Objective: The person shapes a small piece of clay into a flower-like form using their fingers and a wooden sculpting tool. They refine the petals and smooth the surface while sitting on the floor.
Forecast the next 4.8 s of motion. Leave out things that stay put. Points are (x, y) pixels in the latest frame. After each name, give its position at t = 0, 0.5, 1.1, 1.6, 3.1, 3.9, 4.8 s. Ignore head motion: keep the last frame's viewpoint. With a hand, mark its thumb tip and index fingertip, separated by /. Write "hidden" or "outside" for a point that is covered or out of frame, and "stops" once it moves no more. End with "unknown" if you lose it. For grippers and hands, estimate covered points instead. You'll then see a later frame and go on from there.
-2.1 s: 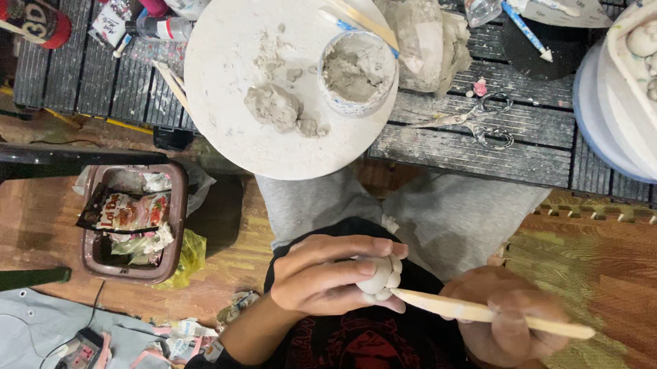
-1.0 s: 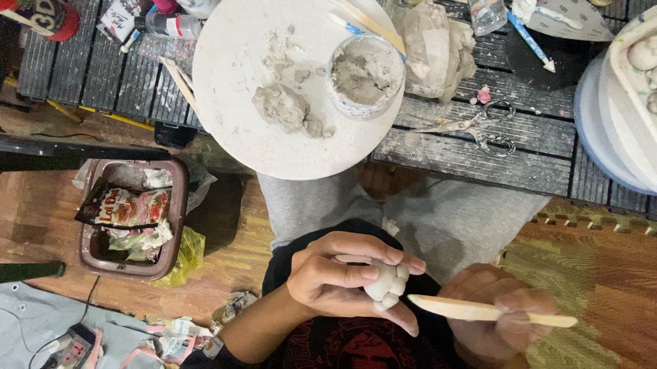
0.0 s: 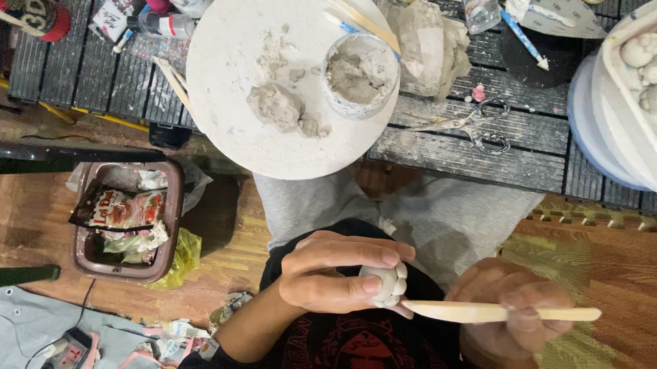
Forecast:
small gray clay figure: (385, 283) (366, 219) (361, 203) (382, 217) (378, 246) (389, 247) (384, 262)
wooden knife-shaped sculpting tool: (501, 313) (507, 169) (400, 80) (447, 90) (534, 280) (508, 307) (508, 297)
left hand: (403, 315)/(379, 275) (381, 241)/(358, 207) (366, 220)/(363, 184) (367, 212)/(386, 195) (394, 267)/(390, 222) (392, 257)/(391, 241) (398, 282)/(389, 268)
right hand: (540, 334)/(517, 312) (498, 163)/(496, 152) (384, 87)/(385, 73) (436, 97)/(439, 84) (543, 279)/(530, 271) (513, 310)/(510, 295) (529, 313)/(506, 291)

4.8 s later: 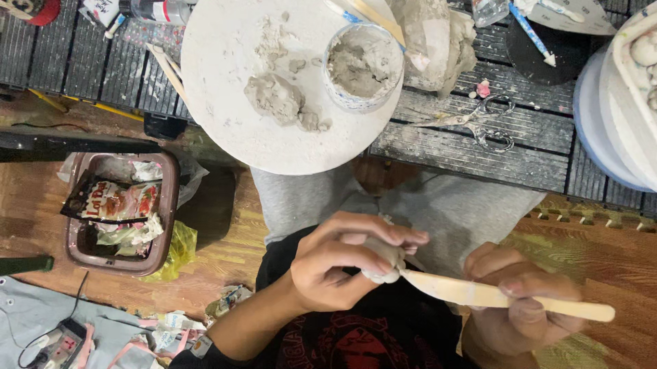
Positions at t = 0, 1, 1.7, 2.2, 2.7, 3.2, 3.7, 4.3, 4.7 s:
small gray clay figure: (383, 260) (377, 261) (377, 256) (394, 256) (397, 262) (398, 258) (393, 257) (397, 268) (398, 272)
wooden knife-shaped sculpting tool: (507, 297) (451, 321) (450, 332) (549, 299) (531, 323) (529, 325) (519, 320) (536, 305) (542, 282)
left hand: (397, 281)/(388, 267) (393, 278)/(377, 258) (395, 275)/(380, 248) (400, 265)/(406, 235) (397, 268)/(402, 239) (405, 261)/(406, 237) (398, 260)/(395, 231) (406, 257)/(413, 241) (405, 265)/(415, 248)
right hand: (527, 314)/(504, 291) (446, 334)/(462, 325) (448, 336)/(453, 328) (576, 301)/(548, 289) (562, 328)/(540, 312) (542, 328)/(528, 310) (531, 321)/(525, 310) (543, 299)/(537, 288) (545, 264)/(525, 262)

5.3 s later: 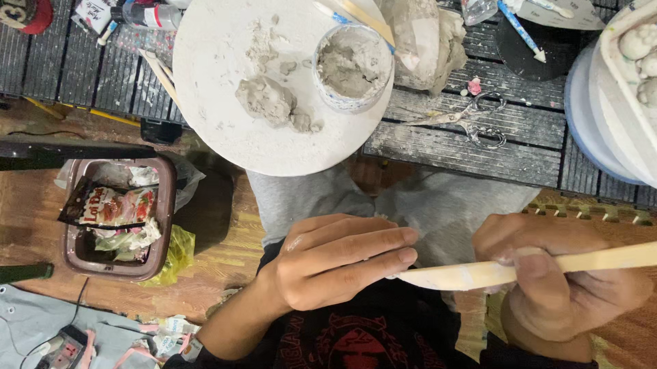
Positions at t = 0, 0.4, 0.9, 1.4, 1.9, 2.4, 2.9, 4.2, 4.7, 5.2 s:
wooden knife-shaped sculpting tool: (532, 269) (540, 267) (528, 236) (521, 226) (522, 240) (544, 288) (507, 335) (533, 287) (536, 319) (530, 309)
left hand: (401, 266)/(410, 249) (403, 264)/(411, 244) (388, 267)/(405, 237) (399, 291)/(412, 248) (396, 283)/(407, 253) (395, 278)/(398, 253) (400, 267)/(396, 253) (396, 291)/(399, 277) (399, 286)/(389, 274) (391, 285)/(385, 269)
right hand: (529, 246)/(513, 241) (550, 244)/(530, 240) (510, 218)/(502, 222) (502, 208)/(491, 212) (511, 220)/(496, 225) (570, 281)/(551, 276) (538, 349)/(535, 325) (537, 266)/(516, 264) (552, 293)/(531, 297) (550, 287)/(533, 290)

